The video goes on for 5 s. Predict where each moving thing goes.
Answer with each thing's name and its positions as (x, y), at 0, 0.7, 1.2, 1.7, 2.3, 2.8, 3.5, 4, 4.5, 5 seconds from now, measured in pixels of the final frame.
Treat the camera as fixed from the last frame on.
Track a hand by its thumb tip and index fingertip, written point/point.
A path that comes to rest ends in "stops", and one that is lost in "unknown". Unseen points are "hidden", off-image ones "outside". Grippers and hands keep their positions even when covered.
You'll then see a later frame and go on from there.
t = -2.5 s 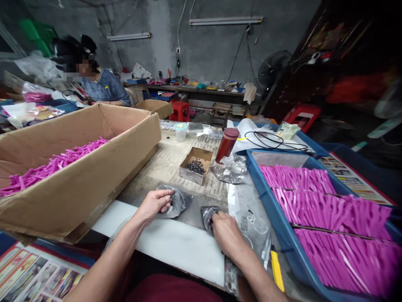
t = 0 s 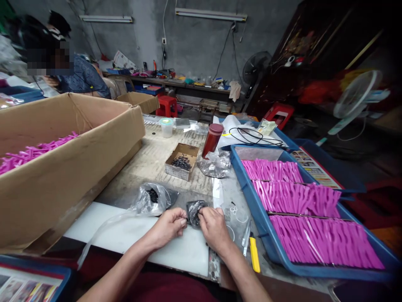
small black plastic pin: (187, 220) (193, 216) (197, 218) (197, 217) (198, 218) (198, 219) (198, 220) (198, 219) (183, 168) hidden
small black ring fitting: hidden (202, 214) (202, 217) (203, 218) (202, 219) (202, 220) (200, 220) (199, 219) (184, 168) hidden
left hand: (190, 220)/(187, 223) (195, 220)/(194, 222) (199, 220)/(198, 223) (200, 219)/(197, 221) (200, 219)/(198, 221) (199, 220)/(198, 221) (200, 222)/(199, 225) (198, 220)/(198, 224) (184, 170)/(184, 172) (159, 192)/(161, 198)
right hand: (201, 215)/(199, 220) (204, 217)/(200, 216) (203, 217)/(201, 221) (204, 219)/(202, 225) (203, 220)/(202, 226) (203, 220)/(202, 228) (202, 221)/(200, 229) (201, 219)/(199, 227) (204, 213)/(199, 213) (200, 216)/(197, 217)

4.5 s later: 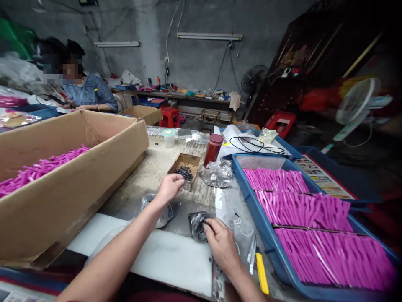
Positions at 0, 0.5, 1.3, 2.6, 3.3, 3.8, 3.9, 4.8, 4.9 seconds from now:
small black plastic pin: hidden hidden hidden (166, 208) (188, 224) (196, 226) (197, 227) (203, 227) (203, 227)
left hand: (186, 180)/(186, 183) (162, 203)/(163, 209) (157, 212)/(159, 214) (165, 214)/(168, 209) (190, 226)/(187, 227) (197, 231)/(199, 230) (200, 230)/(200, 230) (204, 230)/(204, 227) (204, 230)/(204, 228)

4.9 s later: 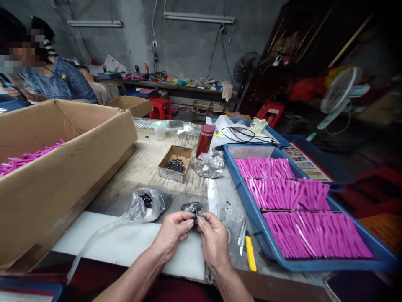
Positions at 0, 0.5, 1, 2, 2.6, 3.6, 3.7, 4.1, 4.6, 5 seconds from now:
small black ring fitting: (197, 217) (198, 218) (198, 219) (198, 223) stops
left hand: (196, 221)/(195, 218) (194, 221)/(194, 221) (195, 223)/(195, 222) (194, 223)/(195, 223) (196, 225)/(196, 224) (194, 225)/(197, 229) stops

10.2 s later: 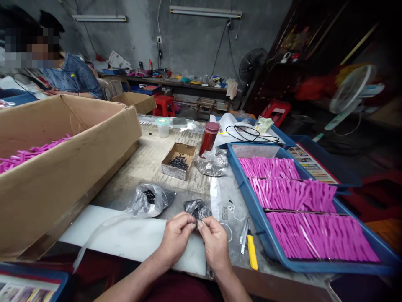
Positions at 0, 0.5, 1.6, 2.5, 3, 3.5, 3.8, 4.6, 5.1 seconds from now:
small black plastic pin: (197, 221) (196, 216) (174, 160) hidden hidden hidden hidden hidden hidden
small black ring fitting: (198, 221) (198, 217) (175, 160) hidden hidden hidden hidden hidden hidden
small black plastic pin: hidden hidden hidden hidden hidden hidden hidden (174, 204) (189, 216)
left hand: (194, 224)/(197, 230) (198, 219)/(195, 220) (173, 163)/(175, 163) (150, 201)/(153, 205) (147, 195)/(151, 199) (152, 202)/(155, 206) (149, 198)/(152, 202) (175, 206)/(174, 205) (192, 218)/(191, 217)
right hand: (199, 221)/(199, 228) (211, 213)/(206, 222) (197, 214)/(193, 217) (197, 216)/(195, 221) (198, 214)/(196, 218) (198, 216)/(195, 217) (200, 216)/(194, 213) (202, 217)/(195, 211) (201, 220)/(195, 214)

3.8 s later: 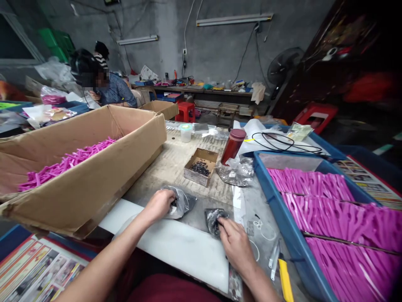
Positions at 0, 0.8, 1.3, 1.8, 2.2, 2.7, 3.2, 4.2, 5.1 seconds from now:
small black plastic pin: hidden (197, 208) (212, 222) (216, 227) (215, 228) (215, 230) (216, 231) (199, 172) hidden
small black ring fitting: hidden hidden (221, 222) (220, 228) (219, 229) (219, 231) (218, 232) (201, 172) hidden
left hand: (172, 198)/(175, 203) (198, 210)/(197, 209) (215, 225)/(214, 224) (217, 227)/(214, 231) (217, 228)/(214, 232) (217, 230)/(213, 235) (218, 232)/(215, 237) (202, 172)/(200, 173) (175, 202)/(178, 205)
right hand: (222, 225)/(216, 221) (226, 226)/(218, 219) (225, 230)/(218, 222) (223, 235)/(218, 228) (221, 235)/(218, 229) (220, 237)/(219, 231) (219, 237)/(221, 230) (224, 225)/(218, 225) (218, 225)/(216, 229)

